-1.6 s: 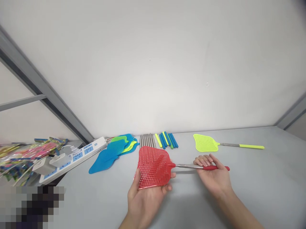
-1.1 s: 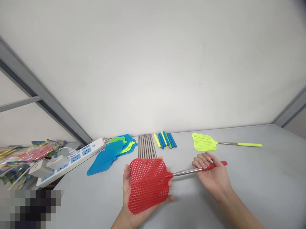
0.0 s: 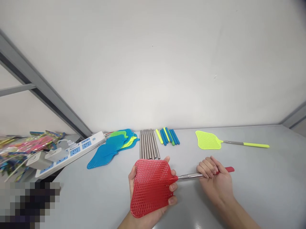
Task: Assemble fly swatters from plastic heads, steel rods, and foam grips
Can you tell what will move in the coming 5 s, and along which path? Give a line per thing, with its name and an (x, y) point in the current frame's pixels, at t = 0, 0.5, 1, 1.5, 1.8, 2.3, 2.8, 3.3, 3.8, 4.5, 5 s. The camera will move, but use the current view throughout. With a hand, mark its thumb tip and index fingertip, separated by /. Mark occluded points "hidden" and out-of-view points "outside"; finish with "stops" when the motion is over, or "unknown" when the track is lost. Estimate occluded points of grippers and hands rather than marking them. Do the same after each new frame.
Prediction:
red fly swatter: (175, 179) (184, 173) (181, 179) (180, 179) (181, 179) (186, 178) (180, 172) (176, 173) (176, 171) (179, 171) (177, 168)
left hand: (141, 165)/(168, 158) (156, 168)/(166, 164) (164, 174)/(168, 172) (165, 174)/(167, 172) (165, 174)/(167, 173) (167, 175)/(170, 172) (161, 168)/(165, 166) (158, 168)/(162, 166) (157, 164)/(162, 163) (163, 171)/(167, 168) (160, 167)/(164, 165)
right hand: (212, 158)/(218, 171) (222, 151)/(229, 163) (220, 153)/(225, 168) (217, 156)/(223, 171) (215, 157)/(221, 172) (218, 154)/(224, 167) (218, 148)/(225, 157) (211, 159)/(219, 164) (211, 159)/(219, 164) (222, 159)/(226, 172) (216, 160)/(221, 171)

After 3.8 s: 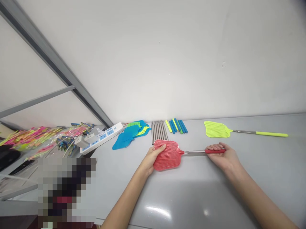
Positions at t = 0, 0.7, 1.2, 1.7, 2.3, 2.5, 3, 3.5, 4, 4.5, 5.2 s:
red fly swatter: (182, 153) (185, 151) (183, 149) (183, 150) (184, 150) (184, 150) (189, 151) (188, 151) (180, 145) (210, 133) (225, 132)
left hand: (165, 145)/(170, 146) (170, 150)/(174, 150) (167, 147)/(171, 146) (168, 147)/(172, 148) (168, 147)/(172, 148) (169, 148)/(173, 148) (173, 152)/(178, 151) (173, 152)/(177, 151) (165, 146)/(170, 145) (172, 150)/(177, 155) (174, 154)/(179, 159)
right hand: (217, 145)/(224, 149) (226, 144)/(230, 155) (220, 145)/(225, 155) (219, 144)/(226, 152) (220, 144)/(226, 150) (220, 144)/(226, 151) (227, 142)/(234, 151) (227, 142)/(232, 153) (200, 139)/(198, 142) (220, 132)/(220, 133) (237, 132)/(236, 132)

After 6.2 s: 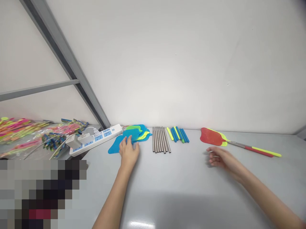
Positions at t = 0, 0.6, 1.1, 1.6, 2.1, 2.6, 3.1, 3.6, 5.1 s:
blue plastic swatter head: (131, 134) (132, 136) (140, 131) (143, 133) (149, 140) (149, 142) (149, 143) (150, 143) (152, 145)
steel rod: (167, 140) (168, 141) (169, 138) (169, 138) (171, 137) (171, 138) (178, 143) (183, 143) (184, 144)
left hand: (137, 142)/(131, 136) (133, 144)/(132, 143) (138, 140)/(139, 141) (142, 141)/(140, 141) (148, 141)/(145, 139) (144, 140)/(143, 139) (144, 142)/(143, 139) (146, 142)/(144, 140) (147, 142)/(147, 141)
right hand: (210, 149)/(207, 151) (177, 147)/(178, 144) (177, 148)/(177, 145) (179, 148)/(174, 144) (180, 151)/(179, 145) (178, 153)/(177, 146) (190, 148)/(190, 147) (203, 139)/(202, 135) (195, 144)/(190, 144)

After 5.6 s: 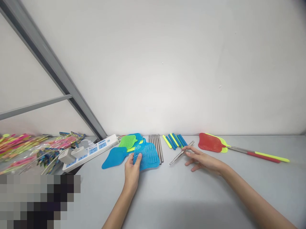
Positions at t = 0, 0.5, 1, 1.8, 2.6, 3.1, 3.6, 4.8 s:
blue plastic swatter head: (147, 156) (150, 159) (156, 165) (161, 172) (159, 177) (160, 179) (160, 180) (161, 185)
steel rod: (182, 153) (196, 133) (208, 130) (200, 144) (188, 155) stops
left hand: (141, 154)/(141, 152) (145, 155)/(146, 154) (150, 157)/(151, 159) (156, 161)/(156, 163) (155, 162)/(155, 166) (157, 163)/(157, 166) (158, 163)/(157, 167) (160, 165)/(159, 170)
right hand: (189, 151)/(184, 150) (202, 134)/(198, 130) (215, 131)/(209, 127) (196, 141)/(196, 141) (191, 150)/(187, 146) (190, 150)/(186, 148) (189, 150)/(184, 149) (187, 151)/(184, 153)

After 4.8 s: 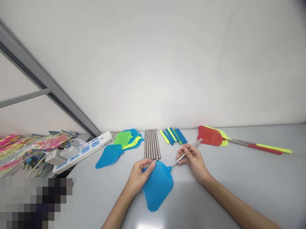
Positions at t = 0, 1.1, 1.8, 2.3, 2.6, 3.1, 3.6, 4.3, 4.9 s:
blue plastic swatter head: (158, 184) (162, 186) (157, 166) (150, 162) (150, 162) (150, 163) (150, 162) (154, 165) (156, 167)
left hand: (157, 163)/(156, 169) (159, 164)/(160, 168) (155, 160)/(159, 157) (146, 155)/(149, 153) (147, 156)/(150, 153) (150, 159)/(152, 155) (151, 159)/(152, 155) (154, 161)/(155, 158) (159, 164)/(159, 162)
right hand: (186, 148)/(182, 149) (188, 147)/(183, 145) (191, 146)/(197, 135) (178, 155)/(174, 152) (179, 155)/(175, 152) stops

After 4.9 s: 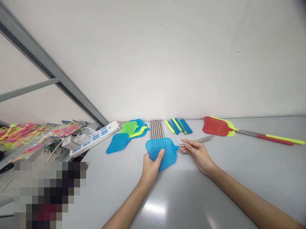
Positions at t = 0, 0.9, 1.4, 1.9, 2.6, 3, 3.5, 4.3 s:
blue plastic swatter head: (162, 153) (157, 150) (164, 156) (166, 158) (167, 158) (164, 154) (164, 158) (166, 174)
steel rod: (197, 141) (188, 129) (207, 149) (209, 148) (209, 147) (206, 149) (203, 150) (201, 148)
left hand: (164, 151)/(164, 150) (156, 145)/(158, 142) (167, 152)/(169, 149) (170, 155)/(170, 152) (168, 153)/(170, 149) (161, 147)/(161, 143) (176, 170)/(173, 143) (182, 185)/(183, 157)
right hand: (185, 144)/(182, 140) (191, 142)/(185, 144) (189, 144)/(197, 159) (190, 144)/(199, 159) (190, 143)/(197, 158) (188, 143)/(195, 158) (184, 146)/(189, 161) (184, 145)/(188, 162)

